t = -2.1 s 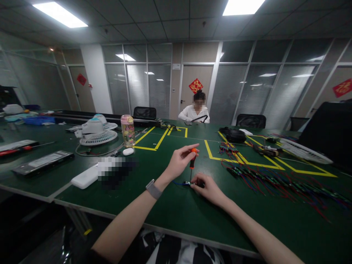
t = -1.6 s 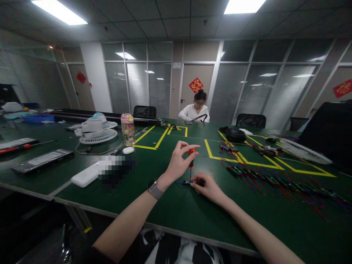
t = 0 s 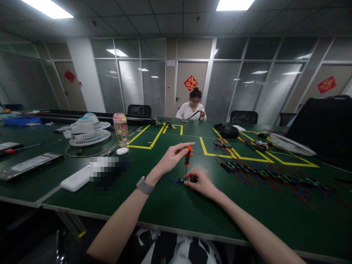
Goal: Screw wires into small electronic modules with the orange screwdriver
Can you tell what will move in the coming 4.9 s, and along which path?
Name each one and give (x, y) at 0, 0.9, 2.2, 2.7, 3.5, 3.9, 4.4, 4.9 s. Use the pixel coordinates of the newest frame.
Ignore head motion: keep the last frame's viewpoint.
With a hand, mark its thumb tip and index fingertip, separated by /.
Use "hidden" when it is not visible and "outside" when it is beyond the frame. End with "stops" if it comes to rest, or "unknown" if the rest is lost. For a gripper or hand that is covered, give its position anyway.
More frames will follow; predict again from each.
left hand: (189, 150)/(196, 144) (191, 150)/(194, 144) (198, 157)/(201, 146) (188, 147)/(192, 143) (192, 150)/(197, 144) (194, 154)/(196, 146) (191, 149)/(197, 143) (192, 153)/(194, 145)

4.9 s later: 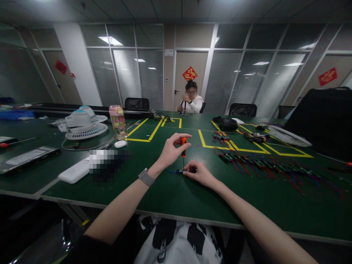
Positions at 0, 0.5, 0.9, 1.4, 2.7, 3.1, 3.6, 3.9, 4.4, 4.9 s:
left hand: (190, 144)/(192, 136) (187, 140)/(191, 136) (185, 139)/(189, 134) (184, 139)/(188, 130) (186, 141)/(190, 134) stops

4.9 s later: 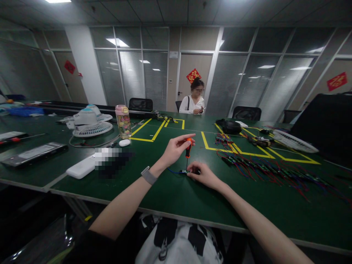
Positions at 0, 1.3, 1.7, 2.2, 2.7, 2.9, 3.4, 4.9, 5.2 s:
left hand: (191, 142)/(195, 135) (190, 141)/(197, 134) (192, 143)/(195, 134) (191, 141)/(196, 136) (192, 142)/(196, 136) (191, 142)/(196, 137) (191, 141)/(195, 135) (192, 143)/(195, 135) (189, 139)/(190, 130)

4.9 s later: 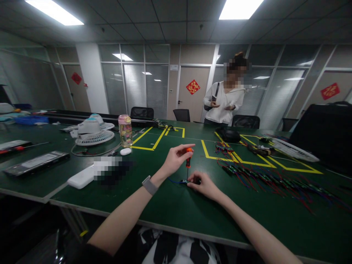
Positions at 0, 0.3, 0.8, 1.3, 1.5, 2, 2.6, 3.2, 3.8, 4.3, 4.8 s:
left hand: (193, 153)/(195, 144) (189, 148)/(191, 139) (189, 149)/(173, 135) (188, 148)/(182, 133) (188, 149)/(195, 143) (195, 154)/(198, 148) (194, 152)/(200, 147) (195, 153)/(196, 148) (193, 151)/(195, 149) (194, 153)/(199, 145) (197, 156)/(199, 148)

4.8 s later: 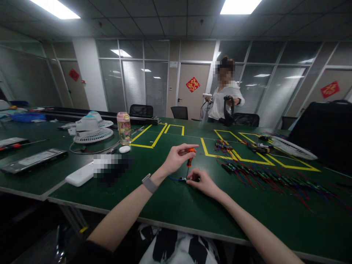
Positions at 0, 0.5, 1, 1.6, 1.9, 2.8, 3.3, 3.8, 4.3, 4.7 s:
left hand: (196, 154)/(198, 146) (194, 151)/(197, 144) stops

